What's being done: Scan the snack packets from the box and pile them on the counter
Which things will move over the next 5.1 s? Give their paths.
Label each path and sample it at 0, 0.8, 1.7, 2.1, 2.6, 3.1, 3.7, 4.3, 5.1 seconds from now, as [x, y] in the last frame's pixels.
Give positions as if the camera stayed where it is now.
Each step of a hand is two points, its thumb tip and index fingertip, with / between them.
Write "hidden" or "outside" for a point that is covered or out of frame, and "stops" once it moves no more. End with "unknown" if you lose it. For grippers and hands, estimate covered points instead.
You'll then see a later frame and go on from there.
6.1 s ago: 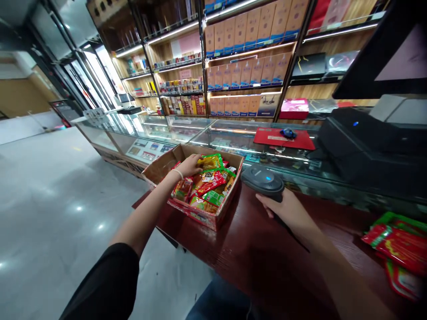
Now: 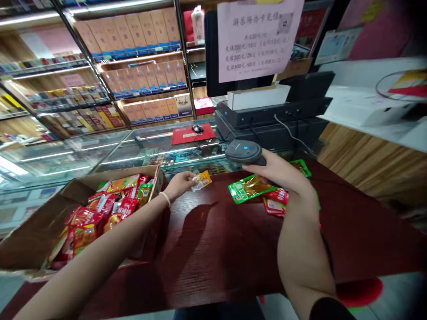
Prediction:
handheld barcode scanner: [244, 152] [243, 150] [175, 191] [212, 177] [255, 170] [235, 182] [229, 191] [274, 162] [244, 176]
small orange and white snack packet: [202, 180] [226, 196] [226, 196] [226, 196] [226, 196] [226, 196] [226, 196] hidden hidden
small red snack packet: hidden hidden [121, 197] [126, 171] [205, 188] [201, 194] [198, 192] [236, 188] [238, 188]
left hand: [201, 182]/[198, 180] [188, 165]/[187, 161] [125, 205]/[123, 198] [116, 174]/[114, 171] [201, 190]/[197, 183] [198, 198]/[197, 191] [194, 195]/[194, 189] [237, 200]/[237, 187] [184, 213]/[189, 201]
right hand: [243, 167]/[242, 155] [241, 167]/[241, 164] [174, 210]/[178, 202] [210, 193]/[213, 184] [247, 182]/[254, 189] [231, 194]/[234, 183] [228, 202]/[226, 190] [266, 174]/[274, 176] [240, 190]/[250, 198]

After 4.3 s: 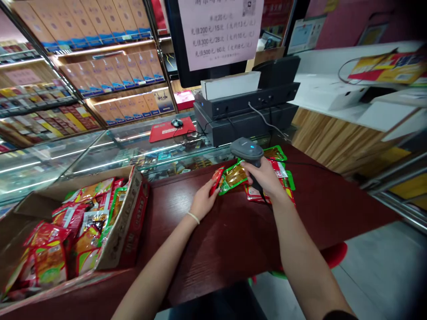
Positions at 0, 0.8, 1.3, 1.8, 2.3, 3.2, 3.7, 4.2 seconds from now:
handheld barcode scanner: [247, 150] [219, 167] [138, 197] [135, 196] [211, 168] [207, 186] [260, 154] [279, 150]
orange snack packet with red edge: hidden hidden [16, 263] [22, 234] [179, 197] [183, 191] [206, 187] [248, 194]
left hand: [218, 191]/[218, 179] [155, 213]/[160, 200] [40, 254]/[46, 238] [22, 229]/[26, 228] [169, 183]/[167, 184] [179, 190]/[178, 187] [201, 190]/[200, 187] [250, 208]/[255, 198]
right hand: [241, 162]/[249, 164] [216, 182]/[227, 188] [133, 220]/[149, 210] [132, 217]/[145, 212] [207, 182]/[215, 184] [206, 198]/[206, 186] [253, 165]/[260, 166] [269, 162]/[276, 165]

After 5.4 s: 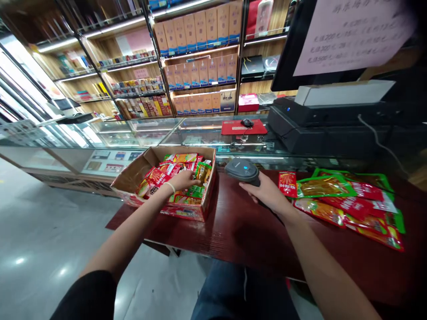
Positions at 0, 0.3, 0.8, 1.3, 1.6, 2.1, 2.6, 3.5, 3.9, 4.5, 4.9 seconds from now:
handheld barcode scanner: [243, 171] [243, 173] [276, 177] [326, 196] [321, 209] [366, 202] [398, 202] [238, 159] [210, 160] [217, 161] [256, 164]
green-edged snack packet: [199, 178] [201, 180] [194, 155] [261, 193] [259, 197] [273, 176] [321, 192] [310, 192] stops
small red snack packet: hidden hidden hidden hidden hidden hidden hidden hidden [164, 172] [154, 158] [209, 149]
left hand: [201, 183]/[196, 181] [205, 188]/[195, 186] [194, 159]/[190, 154] [263, 202]/[258, 196] [261, 205]/[257, 201] [268, 184]/[268, 178] [309, 202]/[317, 195] [160, 164]/[160, 162] [170, 188]/[161, 170] [157, 162]/[155, 163] [201, 156]/[201, 157]
right hand: [239, 184]/[241, 175] [239, 186]/[241, 178] [269, 191]/[276, 192] [319, 210]/[319, 201] [320, 226]/[316, 210] [352, 213]/[362, 217] [382, 210]/[395, 223] [235, 172]/[241, 176] [210, 173]/[214, 173] [216, 173]/[221, 173] [253, 176]/[255, 170]

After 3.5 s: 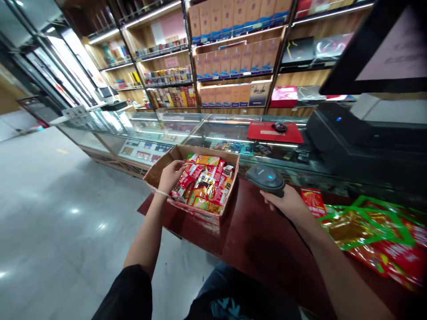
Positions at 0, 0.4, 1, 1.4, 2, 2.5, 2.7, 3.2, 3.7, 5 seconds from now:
handheld barcode scanner: [266, 178] [234, 172] [242, 176] [285, 187] [361, 222] outside outside outside [353, 204] [279, 180]
small red snack packet: hidden [189, 173] [183, 163] [233, 167] [276, 190] [317, 198] [336, 208] [341, 207] hidden [338, 206]
left hand: [185, 167]/[185, 165] [191, 187]/[185, 169] [183, 166]/[181, 165] [227, 172]/[226, 170] [276, 194]/[272, 189] [316, 204]/[317, 196] [338, 220]/[349, 212] [345, 227]/[349, 213] [295, 197]/[295, 190] [194, 170]/[191, 169]
right hand: [260, 192]/[266, 196] [232, 186]/[236, 186] [239, 188]/[244, 188] [279, 200]/[282, 193] [346, 237]/[347, 231] outside outside outside [339, 218]/[343, 215] [273, 193]/[277, 190]

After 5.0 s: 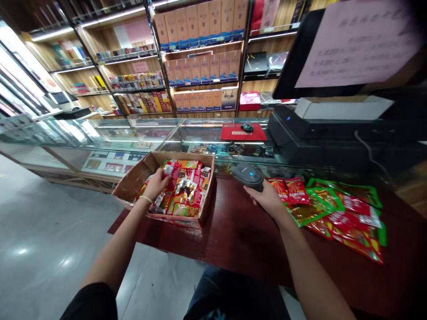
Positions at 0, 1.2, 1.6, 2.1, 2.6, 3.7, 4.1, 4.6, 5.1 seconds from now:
handheld barcode scanner: [248, 175] [303, 229] [342, 238] outside [389, 240] [236, 189] [247, 194] [261, 196] [269, 198]
long red snack packet: [168, 173] [259, 205] [269, 203] [347, 203] [323, 202] stops
silver-edged dark snack packet: [186, 188] [186, 188] [186, 188] [186, 188] [186, 188] [186, 190] [192, 189] [182, 180] [188, 174]
left hand: [170, 176]/[167, 175] [256, 209]/[257, 206] [265, 210]/[266, 200] [332, 214]/[332, 205] [306, 199]/[311, 196] [183, 196]/[179, 189] [184, 188]/[182, 190] [178, 168]/[178, 167] [181, 163]/[181, 159]
right hand: [244, 187]/[247, 184] [299, 242]/[299, 227] [333, 249]/[340, 237] [409, 270]/[415, 268] [370, 248]/[375, 254] [231, 203]/[234, 192] [243, 208]/[245, 198] [255, 210]/[259, 205] [262, 212]/[266, 206]

